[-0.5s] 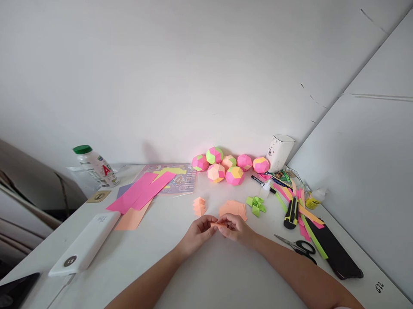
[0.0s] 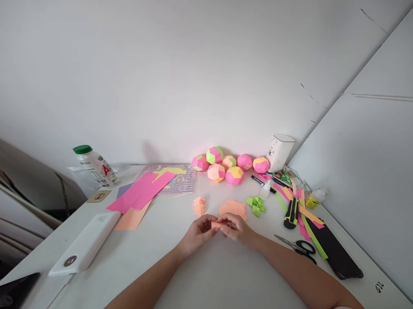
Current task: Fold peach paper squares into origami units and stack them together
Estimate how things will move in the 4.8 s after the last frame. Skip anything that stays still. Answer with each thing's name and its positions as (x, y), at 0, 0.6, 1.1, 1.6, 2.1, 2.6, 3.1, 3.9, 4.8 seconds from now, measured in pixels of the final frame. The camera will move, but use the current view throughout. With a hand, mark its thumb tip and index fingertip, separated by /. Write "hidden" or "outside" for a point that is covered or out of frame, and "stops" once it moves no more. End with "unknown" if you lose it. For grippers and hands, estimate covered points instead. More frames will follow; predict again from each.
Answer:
left hand: (218, 227)/(219, 221) (219, 225)/(216, 232) (213, 217)/(212, 228) (215, 220)/(216, 229) (218, 225)/(218, 233) (218, 224)/(214, 233) (218, 225)/(213, 234) (216, 221)/(217, 229) (219, 230)/(216, 237)
right hand: (221, 227)/(217, 224) (221, 225)/(219, 221) (218, 237)/(220, 226) (219, 226)/(221, 229) (221, 224)/(223, 228) (221, 225)/(224, 229) (222, 225)/(225, 228) (221, 223)/(226, 228) (220, 228)/(226, 231)

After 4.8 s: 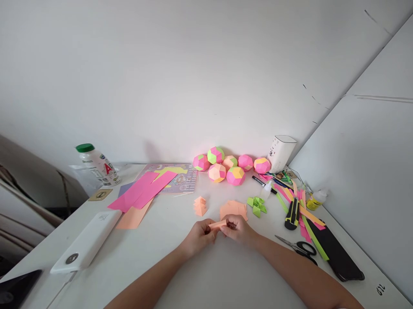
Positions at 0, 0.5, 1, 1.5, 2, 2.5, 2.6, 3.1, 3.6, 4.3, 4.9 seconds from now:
left hand: (219, 231)/(217, 237) (219, 235)/(217, 240) (221, 233)/(217, 237) (219, 233)/(215, 234) (218, 233)/(213, 236) (214, 236)/(212, 235) (214, 236)/(211, 234) (221, 232)/(215, 235) (219, 233)/(216, 235) (218, 224)/(212, 231) (217, 220)/(209, 222)
right hand: (221, 228)/(226, 231) (225, 234)/(223, 234) (225, 233)/(226, 232) (225, 234)/(222, 228) (228, 233)/(225, 232) (229, 232)/(226, 233) stops

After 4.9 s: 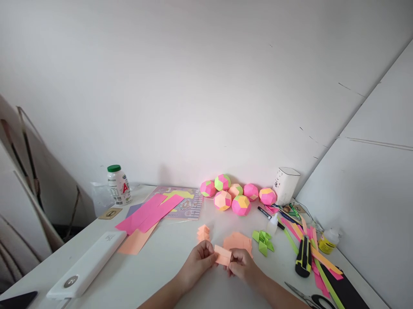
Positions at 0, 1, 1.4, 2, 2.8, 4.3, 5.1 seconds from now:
peach paper square: (222, 256) (226, 256) (225, 260) (224, 258) (219, 265) (221, 263) (219, 256)
left hand: (220, 252)/(212, 255) (221, 257)/(224, 257) (221, 258)/(217, 265) (221, 256)/(221, 252) (216, 247)/(220, 247) (222, 256)/(213, 268) (217, 247)/(219, 261)
right hand: (232, 268)/(228, 269) (226, 262)/(227, 258) (224, 263)/(232, 263) (226, 260)/(230, 266) (228, 274)/(215, 260) (227, 259)/(226, 256) (223, 265)/(221, 266)

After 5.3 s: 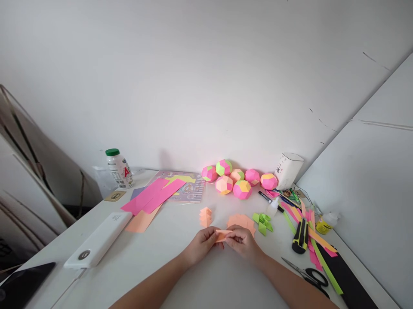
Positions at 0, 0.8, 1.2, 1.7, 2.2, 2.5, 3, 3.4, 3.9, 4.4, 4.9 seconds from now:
left hand: (221, 230)/(225, 239) (226, 236)/(219, 245) (226, 236)/(222, 244) (226, 237)/(225, 243) (224, 233)/(224, 240) (224, 234)/(225, 240) (226, 238)/(223, 245) (224, 244)/(221, 248) stops
right hand: (226, 239)/(225, 245) (228, 237)/(230, 241) (227, 238)/(229, 241) (228, 237)/(230, 242) (228, 234)/(231, 233) (227, 234)/(224, 240) (227, 236)/(225, 243) (226, 241)/(226, 246) (228, 247)/(226, 245) (230, 242)/(234, 243) (225, 242)/(226, 243)

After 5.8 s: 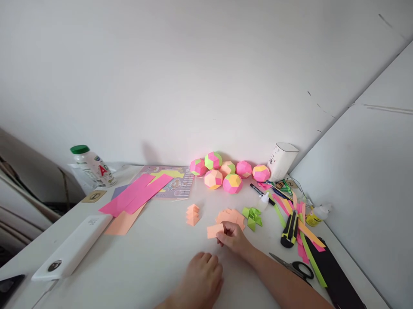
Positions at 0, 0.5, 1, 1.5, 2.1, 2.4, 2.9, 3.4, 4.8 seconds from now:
peach paper square: (215, 231) (212, 234) (208, 237) (207, 243) (209, 242) (206, 241) (205, 241) (205, 243) (204, 247)
left hand: (218, 276)/(218, 278) (207, 241)/(212, 242) (209, 238)/(207, 236) (205, 234)/(205, 244) (207, 237)/(210, 231) (202, 230)/(207, 233) (204, 230)/(209, 241) (204, 231)/(210, 237) (205, 240)/(210, 237)
right hand: (216, 235)/(221, 240) (213, 244)/(220, 243) (211, 239)/(219, 246) (210, 242)/(220, 246) (211, 240)/(220, 245) (211, 239)/(220, 245) (211, 237)/(215, 247) (210, 237)/(213, 249) (213, 248)/(202, 240)

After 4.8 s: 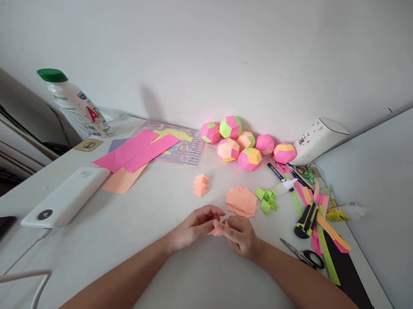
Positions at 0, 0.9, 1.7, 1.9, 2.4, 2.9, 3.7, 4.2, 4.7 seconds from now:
peach paper square: (217, 228) (215, 230) (216, 230) (215, 231) (214, 231) (209, 231) (216, 226) hidden hidden
left hand: (218, 221)/(224, 217) (218, 222)/(224, 221) (218, 223)/(223, 212) (216, 220)/(221, 210) (215, 220)/(220, 212) (215, 219)/(219, 211) (216, 216)/(221, 213) (218, 236)/(235, 230) (217, 237)/(232, 231)
right hand: (226, 230)/(217, 223) (227, 229)/(215, 224) (228, 229)/(220, 221) (227, 231)/(220, 224) (227, 234)/(218, 227) (221, 243)/(207, 234) (227, 221)/(221, 211) (227, 216)/(223, 215) (227, 217)/(223, 217)

